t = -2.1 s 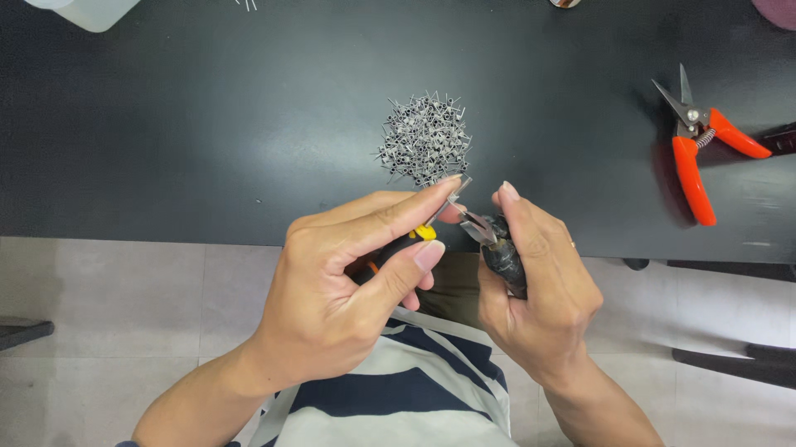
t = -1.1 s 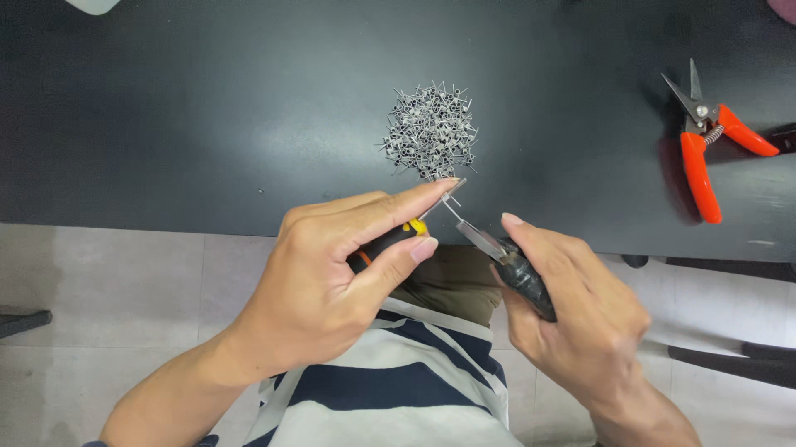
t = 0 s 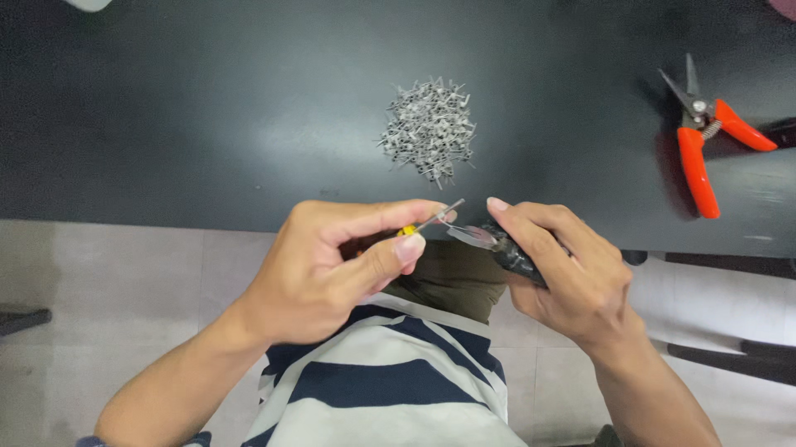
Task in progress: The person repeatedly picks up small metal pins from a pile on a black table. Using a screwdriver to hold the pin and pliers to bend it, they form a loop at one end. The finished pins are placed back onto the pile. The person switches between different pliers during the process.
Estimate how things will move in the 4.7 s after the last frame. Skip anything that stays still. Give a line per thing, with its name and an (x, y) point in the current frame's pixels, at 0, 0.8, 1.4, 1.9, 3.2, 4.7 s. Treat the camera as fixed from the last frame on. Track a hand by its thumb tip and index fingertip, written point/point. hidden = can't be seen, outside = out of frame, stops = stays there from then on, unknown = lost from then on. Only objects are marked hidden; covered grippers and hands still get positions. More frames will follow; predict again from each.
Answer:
black and yellow screwdriver: (402, 233) (394, 228) (396, 243) (374, 251) (345, 274) hidden
black-handled pliers: (511, 253) (507, 257) (511, 265) (503, 267) (494, 308) (514, 331)
small metal wire pin: (443, 219) (435, 208) (438, 224) (417, 234) (408, 249) (402, 360)
left hand: (415, 246)/(439, 211) (418, 243)/(435, 208) (411, 255)/(433, 223) (396, 265)/(416, 242) (386, 240)/(396, 243) (394, 332)/(395, 335)
right hand: (496, 248)/(495, 210) (496, 251)/(487, 219) (518, 254)/(490, 226) (519, 261)/(479, 227) (493, 312)/(479, 263) (497, 303)/(446, 300)

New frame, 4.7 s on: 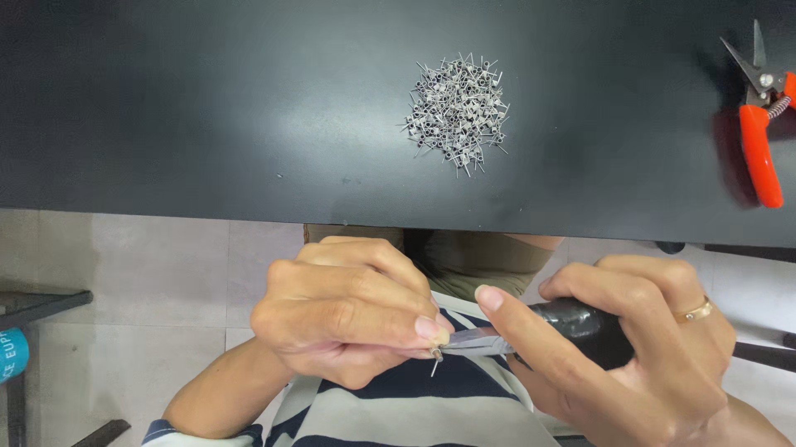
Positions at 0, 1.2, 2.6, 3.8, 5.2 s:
black and yellow screwdriver: hidden (398, 301) hidden hidden (423, 279)
black-handled pliers: (560, 329) (590, 310) (548, 329) (558, 332) (540, 258)
small metal wire pin: (437, 356) (432, 358) (438, 366) (435, 365) (478, 267)
left hand: (429, 328)/(431, 331) (432, 336)/(423, 333) (437, 377)/(426, 357) (433, 346)/(426, 348) (437, 291)/(481, 265)
right hand: (541, 298)/(483, 293) (568, 283)/(525, 265) (507, 325)/(471, 319) (520, 300)/(476, 305) (467, 276)/(502, 244)

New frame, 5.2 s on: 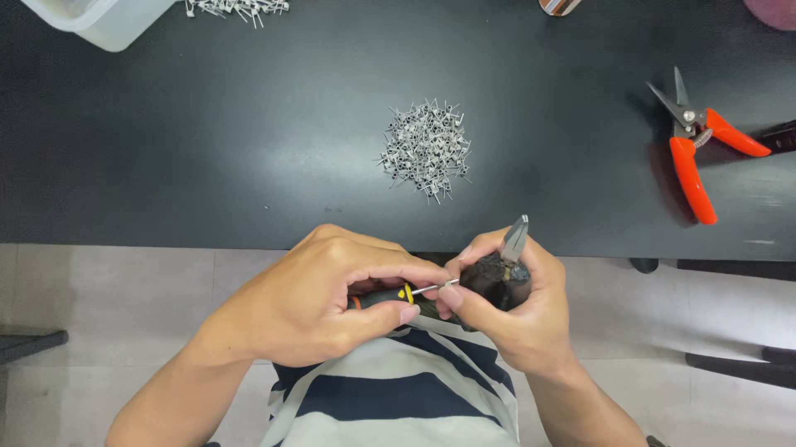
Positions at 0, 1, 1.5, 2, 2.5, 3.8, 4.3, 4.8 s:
black and yellow screwdriver: (396, 296) (378, 249) (376, 253) (374, 260) (378, 262) (384, 277) (364, 250) (372, 224)
black-handled pliers: (500, 274) (421, 317) (417, 310) (431, 319) (430, 316) (479, 281) (598, 191) (611, 193)
small metal wire pin: (445, 284) (423, 244) (421, 248) (416, 255) (421, 258) (429, 274) (407, 240) (416, 210)
left hand: (408, 307)/(447, 281) (404, 260)/(419, 243) (400, 261)/(415, 248) (400, 269)/(414, 252) (403, 273)/(414, 259) (412, 292)/(432, 272) (383, 266)/(406, 244) (399, 245)/(415, 220)
right hand: (437, 293)/(466, 263) (422, 326)/(388, 294) (418, 318)/(387, 301) (432, 328)/(403, 308) (432, 327)/(406, 318) (467, 294)/(472, 264) (589, 199)/(600, 161) (680, 148)/(716, 109)

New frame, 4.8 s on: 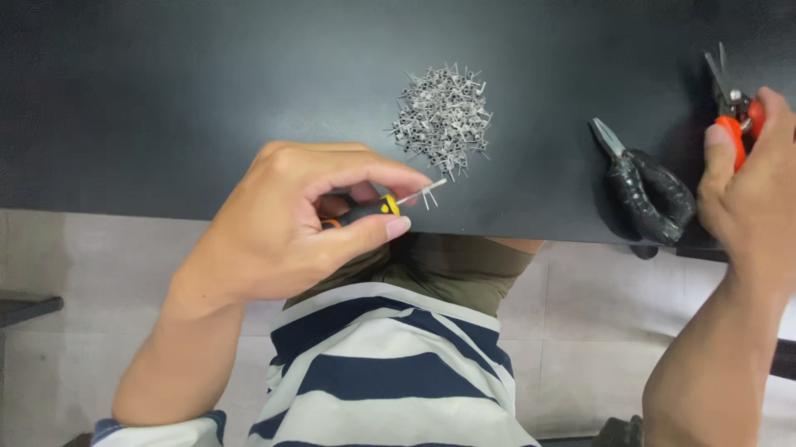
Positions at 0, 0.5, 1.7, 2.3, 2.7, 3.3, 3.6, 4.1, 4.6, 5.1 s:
black and yellow screwdriver: (381, 207) (443, 213) (443, 216) (441, 217) (443, 227) (420, 264) (421, 269) (410, 265) (340, 215) (361, 202)
orange-handled snips: (736, 114) (589, 252) (477, 239) (471, 240) (486, 239) (561, 237) (544, 239) (530, 251) (491, 268) (471, 267)
small metal wire pin: (428, 194) (471, 178) (462, 179) (460, 179) (465, 191) (472, 264) (469, 271) (457, 269) (390, 215) (411, 182)
left hand: (409, 230)/(426, 205) (468, 224)/(466, 178) (463, 223)/(443, 182) (460, 223)/(441, 183) (463, 233)/(446, 191) (439, 282)/(474, 258) (437, 288)/(470, 264) (426, 284)/(464, 260) (361, 235)/(390, 216) (393, 231)/(411, 196)
right hand: (708, 136)/(751, 95) (515, 297)/(518, 229) (463, 271)/(446, 238) (462, 274)/(448, 253) (470, 263)/(468, 204) (516, 277)/(522, 234) (502, 281)/(508, 241) (469, 284)/(492, 248) (484, 302)/(467, 263) (476, 300)/(447, 253)

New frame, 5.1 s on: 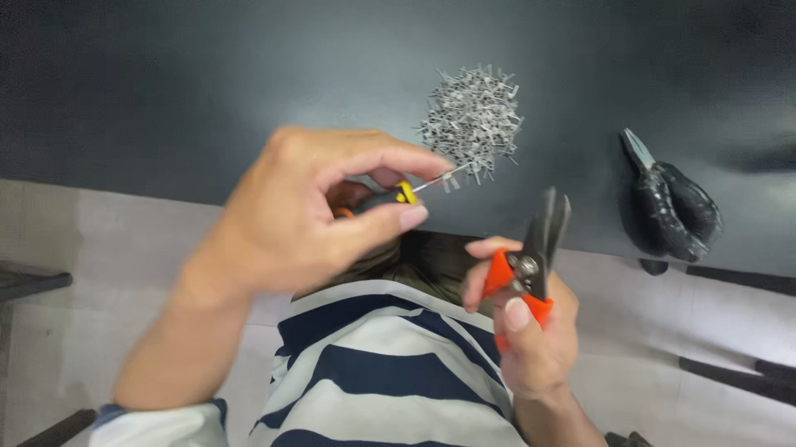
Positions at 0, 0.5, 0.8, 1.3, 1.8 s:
black and yellow screwdriver: (396, 197) (470, 237) (471, 228) stops
orange-handled snips: (526, 274) (509, 260) (507, 254) (503, 251) (500, 248)
small metal wire pin: (449, 180) (501, 202) (497, 192) (493, 190) (488, 189)
left hand: (426, 229)/(448, 194) (488, 246)/(482, 198) (491, 237)/(479, 194) (486, 236)/(475, 192) (484, 235)/(467, 192)
right hand: (505, 306)/(472, 255) (493, 290)/(481, 212) (495, 280)/(487, 197) (490, 275)/(478, 202) (487, 272)/(466, 216)

